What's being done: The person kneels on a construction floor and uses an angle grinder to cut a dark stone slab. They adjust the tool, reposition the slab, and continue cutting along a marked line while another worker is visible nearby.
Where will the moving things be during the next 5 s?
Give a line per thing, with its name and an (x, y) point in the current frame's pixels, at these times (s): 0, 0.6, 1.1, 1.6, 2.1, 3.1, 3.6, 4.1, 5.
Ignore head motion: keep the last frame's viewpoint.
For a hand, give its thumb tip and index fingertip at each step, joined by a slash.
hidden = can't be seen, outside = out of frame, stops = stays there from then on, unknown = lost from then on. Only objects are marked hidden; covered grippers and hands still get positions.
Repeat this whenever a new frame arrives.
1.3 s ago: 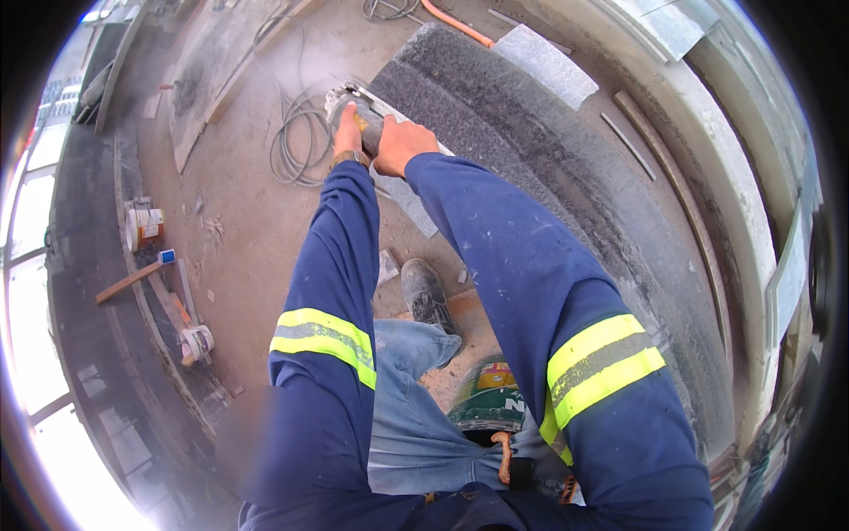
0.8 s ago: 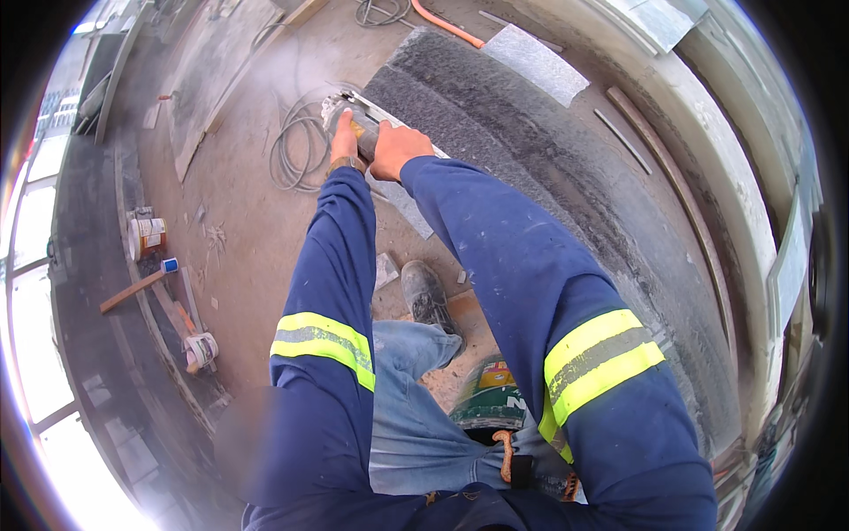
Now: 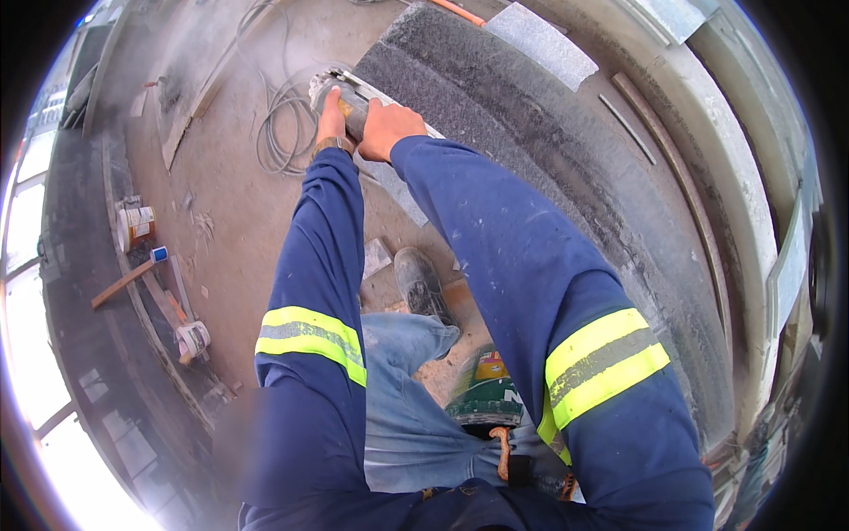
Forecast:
angle grinder: (346, 104) (348, 106) (351, 108) (350, 106) (351, 107) (352, 110) (352, 109) (343, 101) (398, 260)
left hand: (335, 86)/(353, 93) (337, 89)/(355, 97) (336, 90)/(356, 96) (337, 87)/(358, 93) (339, 88)/(357, 95) (339, 89)/(358, 95) (339, 90)/(358, 96) (329, 82)/(346, 91) (379, 236)/(393, 181)
right hand: (369, 144)/(381, 114) (373, 149)/(385, 119) (375, 150)/(387, 120) (372, 146)/(384, 118) (375, 146)/(386, 117) (374, 149)/(385, 120) (376, 150)/(387, 121) (370, 146)/(379, 116) (452, 338)/(493, 275)

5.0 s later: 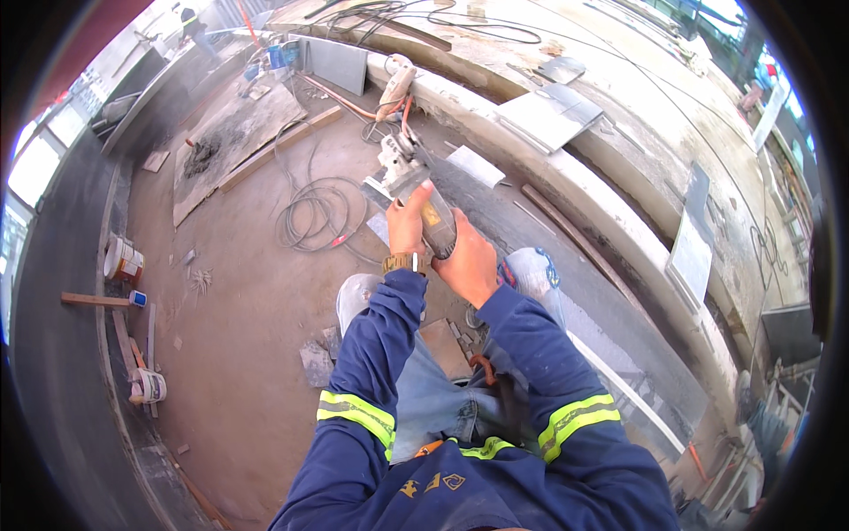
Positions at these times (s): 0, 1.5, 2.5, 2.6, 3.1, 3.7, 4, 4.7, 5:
angle grinder: (422, 199) (402, 205) (416, 201) (411, 200) (412, 194) (429, 195) (426, 194) (409, 200) (410, 199)
black grinder power cord: hidden hidden (472, 311) (469, 311) (469, 301) (448, 307) (449, 308) (470, 308) (471, 308)
left hand: (424, 176)/(421, 178) (402, 197)/(411, 199) (418, 201)/(424, 203) (420, 202)/(426, 204) (433, 200)/(429, 197) (450, 211)/(431, 197) (448, 211)/(430, 199) (421, 201)/(423, 204) (420, 202)/(424, 204)
right hand: (439, 250)/(455, 204) (416, 263)/(427, 221) (424, 265)/(429, 237) (425, 265)/(430, 238) (429, 261)/(425, 238) (428, 269)/(423, 252) (428, 268)/(424, 254) (425, 267)/(427, 245) (422, 265)/(428, 241)

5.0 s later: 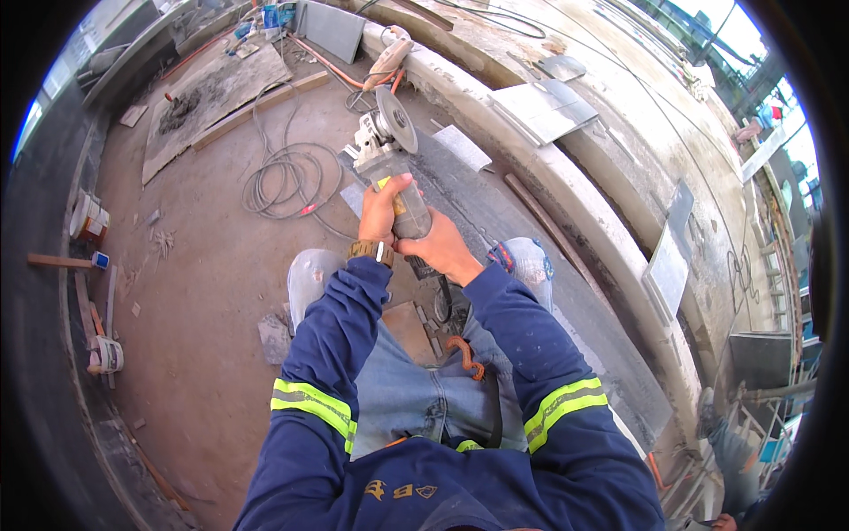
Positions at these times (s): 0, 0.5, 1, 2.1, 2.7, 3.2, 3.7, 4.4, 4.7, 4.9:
angle grinder: (394, 173) (394, 173) (396, 168) (388, 172) (427, 178) (425, 178) (337, 178) (306, 176) (337, 166) (279, 167)
black grinder power cord: (447, 297) (445, 298) (441, 297) (416, 295) hidden hidden (384, 261) (424, 233) (496, 202) (428, 165)
left hand: (405, 177)/(408, 180) (407, 178)/(407, 179) (418, 173)/(401, 162) (407, 175)/(363, 140) (432, 199)/(414, 148) (431, 202)/(414, 150) (321, 148)/(323, 136) (272, 160)/(295, 144) (298, 157)/(302, 146) (252, 161)/(255, 153)
right hand: (399, 246)/(407, 220) (398, 246)/(409, 218) (401, 241)/(415, 219) (444, 177)/(449, 176) (456, 167)/(462, 165) (459, 164)/(462, 170) (442, 181)/(446, 177) (455, 237)/(455, 213) (504, 204)/(482, 228) (453, 178)/(466, 170)

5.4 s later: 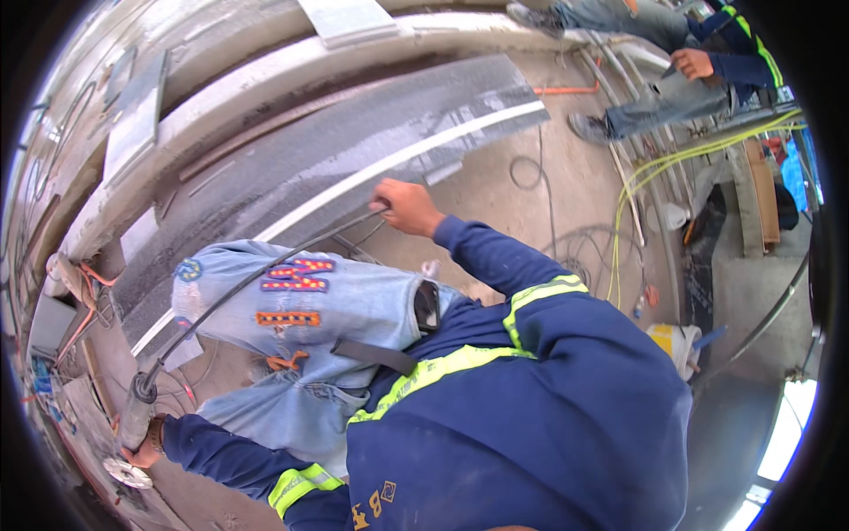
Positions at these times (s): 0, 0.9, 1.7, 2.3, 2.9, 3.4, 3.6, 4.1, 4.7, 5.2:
angle grinder: (135, 425) (137, 384) (147, 369) (161, 393) (173, 342) (184, 340) (206, 320) (187, 292) (162, 314) (154, 307)
black grinder power cord: (272, 263) (436, 286) (369, 279) (336, 333) (403, 345) (411, 328) (354, 308) (325, 245) (313, 268) (316, 262)
white and blue plug: hidden hidden (533, 192) (521, 201) (531, 205) (562, 217) (584, 214) (589, 121) outside (333, 57)
white and blue extension socket: hidden hidden (535, 214) (524, 227) (527, 230) (559, 239) (578, 236) (588, 154) (448, 65) (371, 136)
left hand: (125, 445)/(118, 439) (110, 397)/(103, 377) (118, 378)/(115, 352) (132, 394)/(135, 373) (165, 337)/(176, 328) (160, 338)/(168, 334) (174, 318)/(185, 304) (168, 291)/(179, 281) (161, 303)/(173, 323) (149, 315)/(152, 329)
right hand: (374, 205)/(378, 200) (625, 187)/(631, 204) (476, 194)/(473, 187) (516, 237)/(523, 233) (513, 225)/(520, 237) (545, 231)/(548, 244) (563, 228)/(564, 240) (576, 153)/(574, 158) (432, 69)/(407, 64) (361, 148)/(346, 148)

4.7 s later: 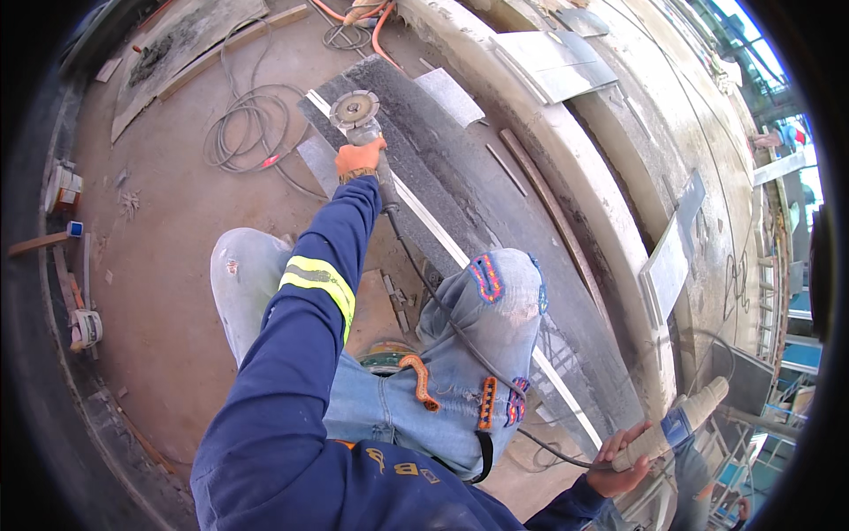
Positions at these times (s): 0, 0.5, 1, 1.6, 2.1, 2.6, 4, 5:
angle grinder: (367, 139) (380, 136) (382, 192) (382, 192) (382, 192) (382, 192) (326, 140) (344, 265)
black grinder power cord: (451, 323) (462, 333) (413, 299) (562, 364) (435, 277) (435, 277) (424, 282) (432, 394)
white and blue plug: (700, 404) (661, 377) (564, 309) (533, 360) (573, 339) (576, 379) hidden hidden
white and blue extension socket: (647, 445) (606, 420) (533, 391) (503, 432) (525, 430) (528, 462) hidden hidden
left hand: (384, 143)/(358, 154) (372, 132)/(352, 133) (592, 313)/(580, 275) (562, 310)/(558, 309) (581, 311)/(579, 301) (602, 361)/(612, 350) (302, 96)/(284, 95) (378, 238)/(309, 182)
right hand: (649, 456)/(649, 420) (606, 435)/(597, 402) (520, 364)/(532, 348) (500, 392)/(508, 361) (530, 394)/(527, 379) (550, 458)/(560, 444) (370, 168)/(379, 172) (376, 306)/(393, 256)

